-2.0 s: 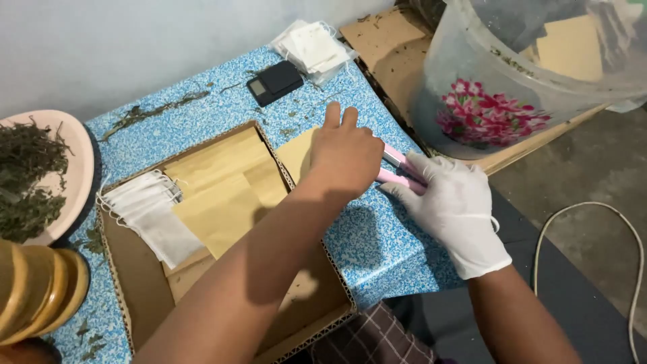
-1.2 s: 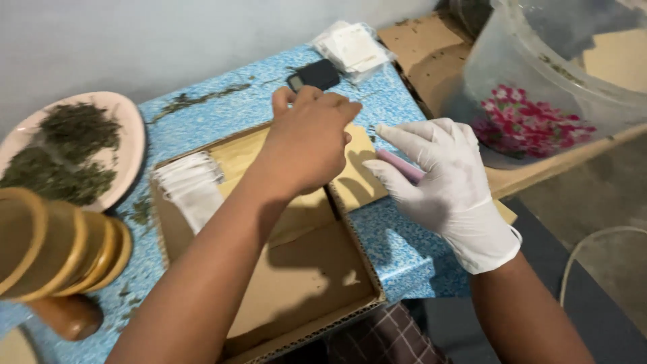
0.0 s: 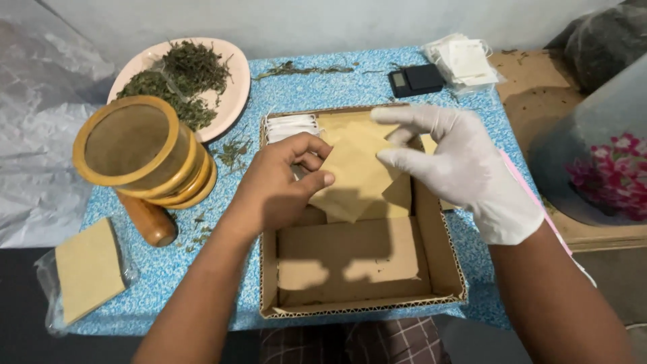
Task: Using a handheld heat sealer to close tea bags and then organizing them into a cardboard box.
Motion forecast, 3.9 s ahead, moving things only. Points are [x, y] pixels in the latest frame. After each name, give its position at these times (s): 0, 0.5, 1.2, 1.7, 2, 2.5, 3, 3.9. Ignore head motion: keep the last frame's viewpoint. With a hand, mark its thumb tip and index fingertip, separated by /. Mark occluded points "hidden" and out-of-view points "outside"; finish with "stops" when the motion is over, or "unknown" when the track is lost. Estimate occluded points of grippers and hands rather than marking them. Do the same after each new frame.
white tea bag: [302, 171] [302, 171] [302, 171] [302, 171] [302, 171] [302, 171] [301, 167] [317, 157]
brown kraft paper pouch: [354, 172] [364, 185] [366, 184] [363, 182] [377, 186] stops
left hand: [330, 176]/[329, 160] [345, 186]/[340, 170] [341, 182]/[336, 181] [314, 168]/[310, 153] [293, 155]/[288, 135] [279, 144]/[288, 127] [278, 138]/[288, 144] [300, 134]/[310, 127]
right hand: [382, 151]/[373, 117] [383, 179]/[374, 165] [389, 188]/[392, 179] [372, 183]/[377, 156] [349, 178]/[347, 152] [334, 165]/[330, 149] [332, 160]/[332, 144] [345, 152]/[335, 103]

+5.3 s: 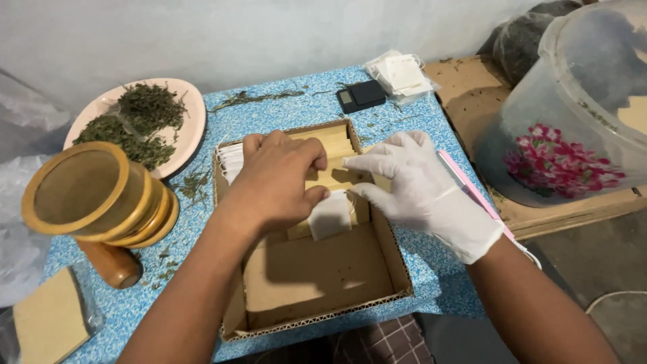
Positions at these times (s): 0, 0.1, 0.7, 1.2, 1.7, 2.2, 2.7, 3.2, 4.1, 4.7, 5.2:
pink handheld heat sealer: [475, 194] [475, 194] [475, 194] [475, 194] [475, 194] [475, 194] [475, 194] [460, 187] [431, 175] [356, 170] [346, 172]
white tea bag: [330, 214] [330, 216] [335, 219] [327, 216] [328, 217] [330, 219] [331, 219] [332, 219] [333, 219] [328, 215] [306, 203]
left hand: [322, 195]/[318, 171] [336, 191]/[334, 167] [355, 194]/[355, 167] [322, 199]/[324, 176] [323, 203]/[324, 181] [335, 200]/[337, 177] [353, 197]/[353, 176] [445, 183]/[441, 187] [426, 189]/[427, 132] [313, 212]/[307, 178] [285, 192]/[271, 174]
right hand: [355, 187]/[348, 169] [365, 185]/[359, 166] [375, 192]/[378, 174] [349, 194]/[347, 177] [342, 195]/[340, 182] [357, 192]/[357, 179] [365, 192]/[366, 179] [443, 202]/[450, 179] [429, 195]/[435, 141] [363, 196]/[344, 149] [346, 193]/[336, 157]

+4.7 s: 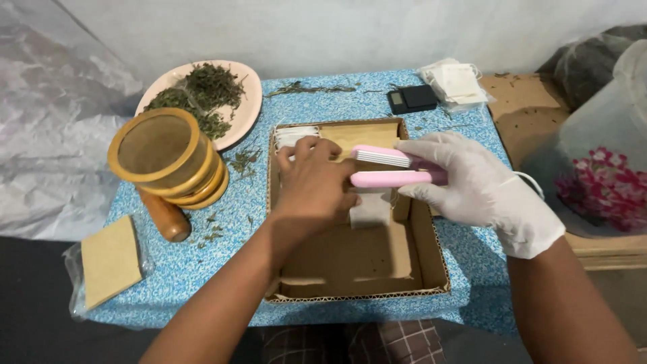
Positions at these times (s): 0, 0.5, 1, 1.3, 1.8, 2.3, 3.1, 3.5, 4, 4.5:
pink handheld heat sealer: [402, 170] [391, 170] [388, 161] [383, 161] [377, 163] [376, 164] [367, 164] stops
white tea bag: [370, 207] [353, 192] [360, 183] [353, 184] [352, 186] [351, 187] [345, 189] [339, 186] stops
left hand: [359, 201]/[357, 169] [337, 178]/[327, 159] [349, 184]/[322, 156] [336, 176]/[317, 159] [336, 180]/[314, 165] [336, 179]/[315, 164] [345, 177]/[341, 161] [336, 171]/[329, 159] stops
right hand: [411, 193]/[399, 146] [396, 187]/[390, 152] [392, 173]/[390, 146] [386, 179]/[384, 148] [379, 181]/[378, 148] [377, 182]/[377, 148] [364, 178]/[364, 155] [373, 171]/[369, 131] [377, 178]/[370, 135] [372, 174]/[372, 134]

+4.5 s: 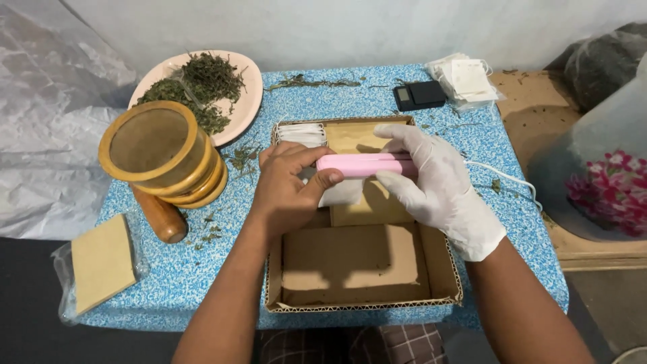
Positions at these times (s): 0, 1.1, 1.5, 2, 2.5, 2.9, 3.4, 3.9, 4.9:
right hand: [380, 176]/[380, 134] [381, 177]/[386, 142] [384, 170]/[385, 149] [379, 170]/[385, 150] [382, 166]/[387, 152] [377, 167]/[386, 146] [381, 169]/[389, 151] [379, 170]/[386, 151] [384, 172]/[392, 140]

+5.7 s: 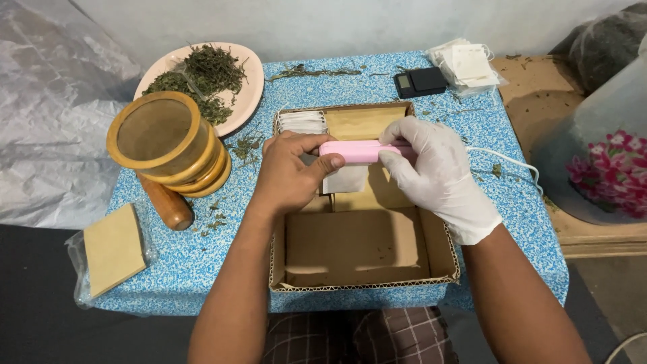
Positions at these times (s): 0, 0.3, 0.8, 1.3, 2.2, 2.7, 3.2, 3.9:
right hand: [378, 156]/[384, 144] [385, 157]/[390, 134] [385, 155]/[394, 128] [383, 157]/[392, 125] [381, 160]/[393, 135] [388, 158]/[397, 133] [384, 159]/[398, 134] [383, 155]/[397, 125]

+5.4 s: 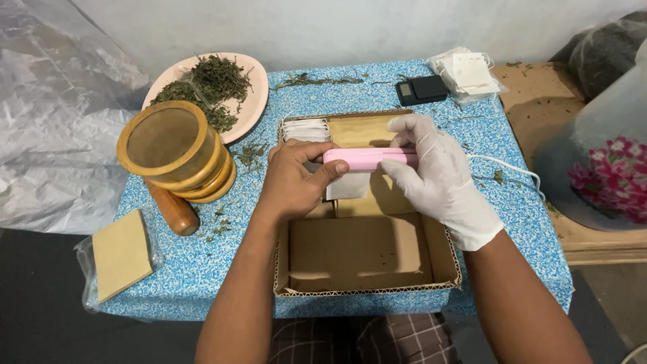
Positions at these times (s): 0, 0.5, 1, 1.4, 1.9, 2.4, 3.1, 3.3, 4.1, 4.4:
right hand: [384, 165]/[394, 129] [384, 165]/[397, 128] [384, 166]/[394, 137] [386, 165]/[395, 130] [384, 166]/[393, 130] [381, 167]/[396, 124] stops

